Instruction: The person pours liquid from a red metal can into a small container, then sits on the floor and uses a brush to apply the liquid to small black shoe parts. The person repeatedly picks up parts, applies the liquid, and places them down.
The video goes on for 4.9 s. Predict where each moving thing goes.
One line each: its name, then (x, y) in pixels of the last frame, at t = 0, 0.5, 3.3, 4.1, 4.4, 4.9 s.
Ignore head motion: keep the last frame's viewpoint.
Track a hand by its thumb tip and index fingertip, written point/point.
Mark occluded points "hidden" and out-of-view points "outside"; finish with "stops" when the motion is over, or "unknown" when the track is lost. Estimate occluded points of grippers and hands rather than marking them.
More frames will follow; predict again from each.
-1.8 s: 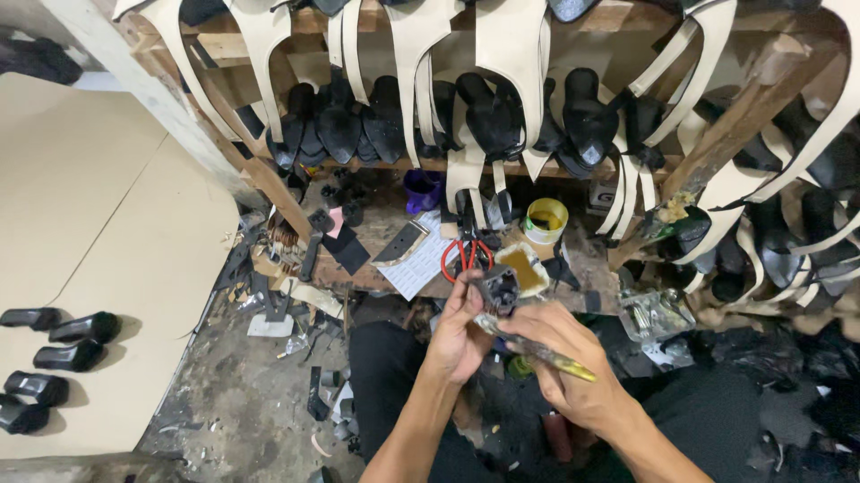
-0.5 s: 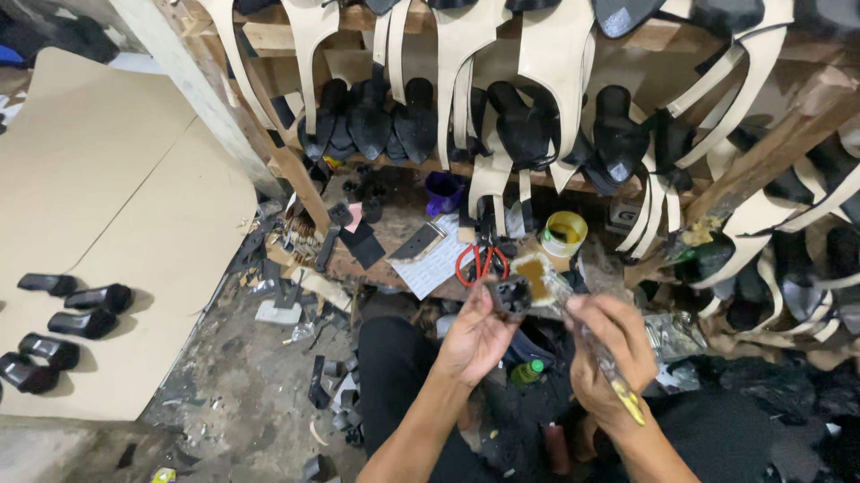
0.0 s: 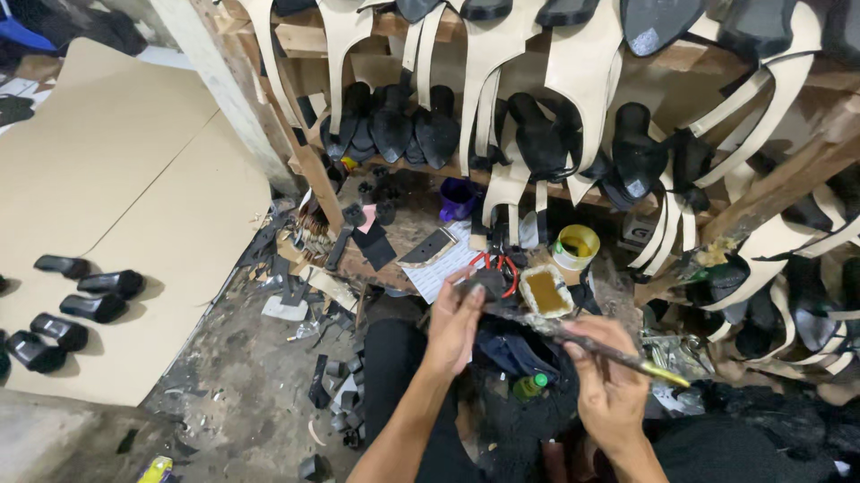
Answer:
glue brush with yellow-tipped handle: (607, 353) (675, 375) (652, 366) (575, 303) (584, 317) outside
small black heel block: (484, 286) (351, 258) (406, 222) stops
small black heel block: hidden hidden (367, 396) (431, 291) (462, 303) (500, 330)
long black strip of material: hidden hidden hidden hidden (528, 327) (704, 391)
left hand: (480, 292)/(473, 270) (364, 240)/(354, 235) (379, 382)/(355, 374) (416, 296)/(435, 282) (458, 314)/(471, 288) (500, 343)/(501, 312)
right hand: (567, 347)/(567, 331) (641, 360)/(639, 349) (625, 361)/(626, 352) (526, 330)/(558, 279) (555, 340)/(607, 281) (808, 365)/outside

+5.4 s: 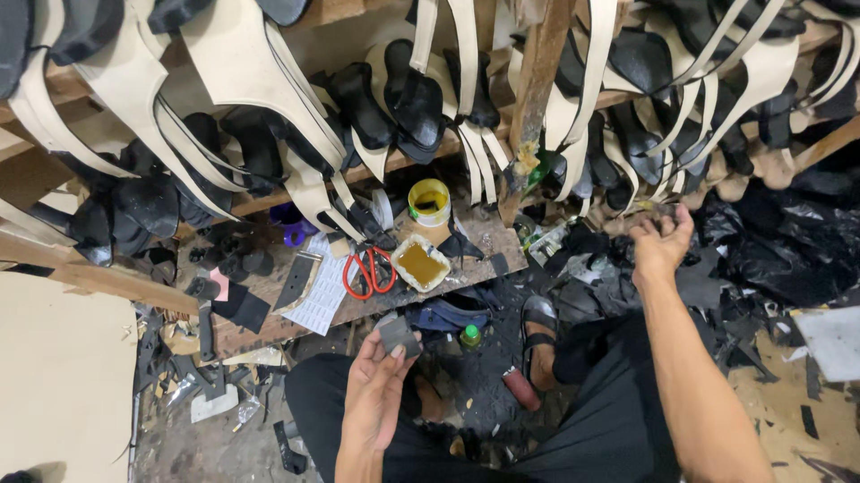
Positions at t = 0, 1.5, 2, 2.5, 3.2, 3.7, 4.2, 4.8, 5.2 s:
glue brush with yellow-tipped handle: (658, 208) (449, 269) (455, 261) (436, 242) (468, 234) (441, 280) (437, 286) (439, 306) (448, 291)
small black heel block: (398, 335) (392, 337) (367, 346) (363, 349) (381, 317) (383, 315) (385, 320) (377, 317) (374, 316)
small square glue container: (421, 263) (403, 261) (389, 259) stops
left hand: (399, 352)/(393, 325) (381, 348)/(381, 327) (360, 361)/(360, 336) (355, 367)/(352, 337) (388, 345)/(360, 305) (390, 344)/(363, 301) (389, 349)/(363, 304) (386, 345)/(356, 303) (378, 342)/(347, 300)
right hand: (628, 221)/(677, 195) (430, 262)/(420, 260) (438, 258)/(437, 256) (423, 254)/(423, 248) (446, 262)/(439, 252) (416, 307)/(405, 294) (423, 306)/(407, 295) (417, 322)/(402, 312) (425, 319)/(412, 308)

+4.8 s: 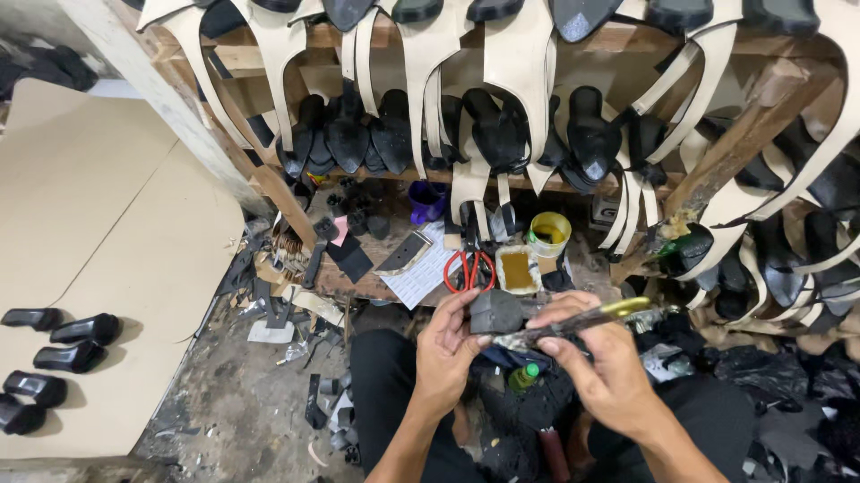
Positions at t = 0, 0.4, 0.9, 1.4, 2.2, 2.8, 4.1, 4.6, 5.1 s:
glue brush with yellow-tipped handle: (578, 322) (586, 314) (615, 315) (620, 318) (555, 368) (579, 345) (594, 281) (546, 273) (587, 275)
small black heel block: (496, 313) (492, 311) (477, 307) (487, 311) (497, 320) (480, 314) (456, 310) (454, 357) (486, 330)
left hand: (495, 341)/(481, 293) (488, 335)/(473, 288) (488, 337)/(463, 280) (486, 324)/(476, 289) (492, 335)/(470, 285) (487, 336)/(476, 296) (463, 331)/(442, 296) (461, 372)/(440, 339) (481, 353)/(471, 312)
right hand: (549, 329)/(540, 313) (554, 330)/(546, 315) (590, 327)/(581, 308) (585, 328)/(581, 310) (547, 343)/(532, 328) (550, 343)/(542, 326) (562, 290)/(556, 279) (535, 281)/(532, 275) (561, 295)/(555, 288)

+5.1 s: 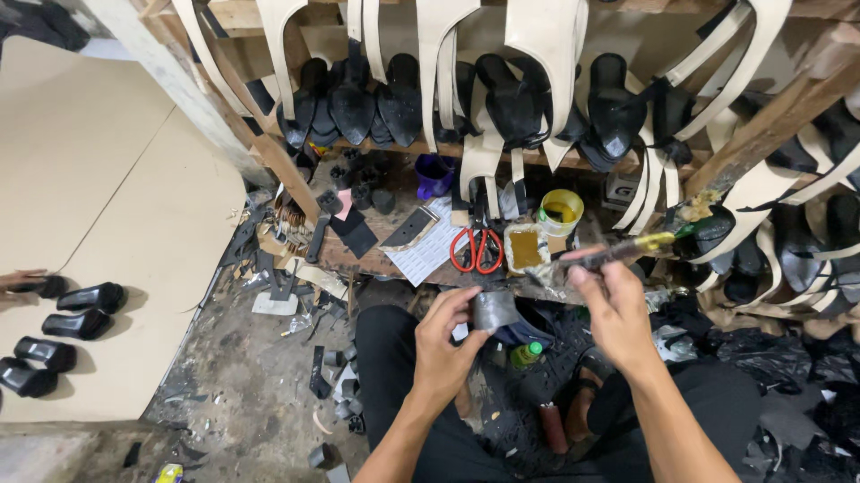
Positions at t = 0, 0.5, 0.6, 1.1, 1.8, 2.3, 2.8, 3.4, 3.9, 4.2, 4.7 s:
glue brush with yellow-tipped handle: (602, 256) (563, 312) (582, 307) (581, 342) (620, 310) (553, 359) (574, 355) (611, 360) (593, 352) (590, 361) (566, 369)
small black heel block: (494, 310) (504, 304) (499, 300) (496, 300) (511, 300) (511, 309) (501, 306) (496, 295) (516, 306) (515, 302) (522, 309)
left hand: (489, 333)/(479, 291) (495, 322)/(491, 281) (492, 321)/(487, 279) (491, 322)/(487, 278) (513, 328)/(486, 281) (525, 334)/(490, 275) (516, 328)/(479, 273) (509, 319)/(472, 262) (517, 333)/(498, 273) (515, 334)/(505, 281) (519, 337)/(511, 292)
right hand: (573, 277)/(567, 269) (550, 318)/(541, 299) (556, 312)/(548, 295) (549, 330)/(544, 312) (581, 315)/(577, 298) (556, 346)/(537, 325) (555, 344)/(546, 328) (572, 353)/(569, 333) (557, 342)/(552, 321) (562, 342)/(559, 324) (552, 349)/(548, 326)

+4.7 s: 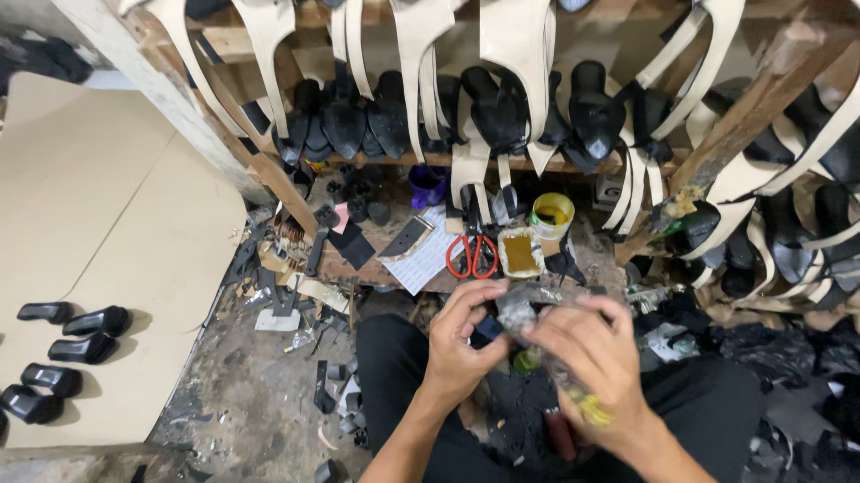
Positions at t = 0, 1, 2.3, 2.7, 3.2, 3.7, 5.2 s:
glue brush with yellow-tipped handle: (558, 366) (592, 333) (613, 339) (627, 306) (544, 354) (637, 312) hidden
small black heel block: (515, 310) (502, 303) (499, 291) (484, 289) (494, 303) (409, 266) (374, 184)
left hand: (513, 338)/(503, 294) (510, 328)/(483, 285) (491, 316)/(481, 272) (495, 311)/(466, 270) (499, 323)/(487, 274) (430, 271)/(397, 249) (393, 177)/(370, 166)
right hand: (544, 348)/(537, 324) (565, 340)/(557, 320) (563, 330)/(561, 310) (585, 317)/(578, 300) (545, 346)/(532, 311) (596, 319)/(594, 305) unknown

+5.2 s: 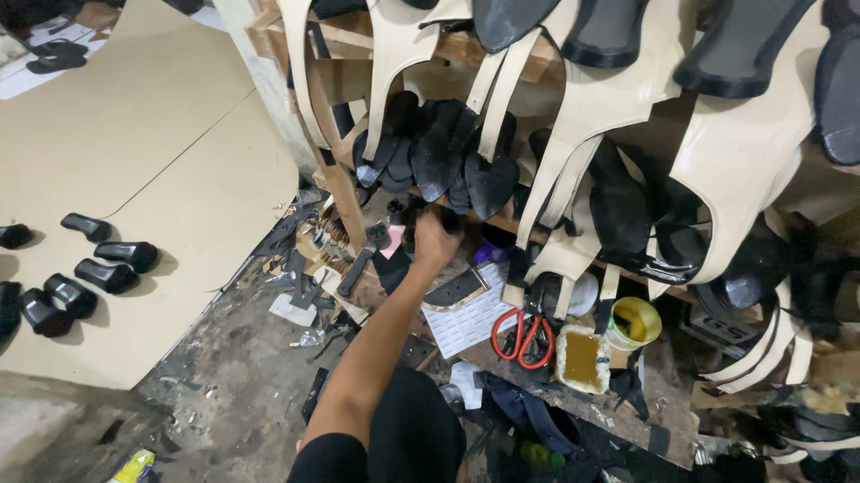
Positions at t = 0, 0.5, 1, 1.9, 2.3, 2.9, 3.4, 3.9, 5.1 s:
glue brush with yellow-tipped handle: hidden hidden hidden (704, 455) outside (667, 470) (610, 355) (624, 371) outside
small black heel block: hidden hidden hidden hidden (393, 414) (349, 378) (471, 477) (478, 459) (553, 462)
left hand: (467, 218)/(447, 199) (472, 229)/(460, 208) (439, 261)/(432, 236) (385, 431)/(376, 416) (418, 410)/(397, 395) (328, 389)/(340, 365) outside/(462, 439) (486, 482)/(476, 422) outside/(566, 426)

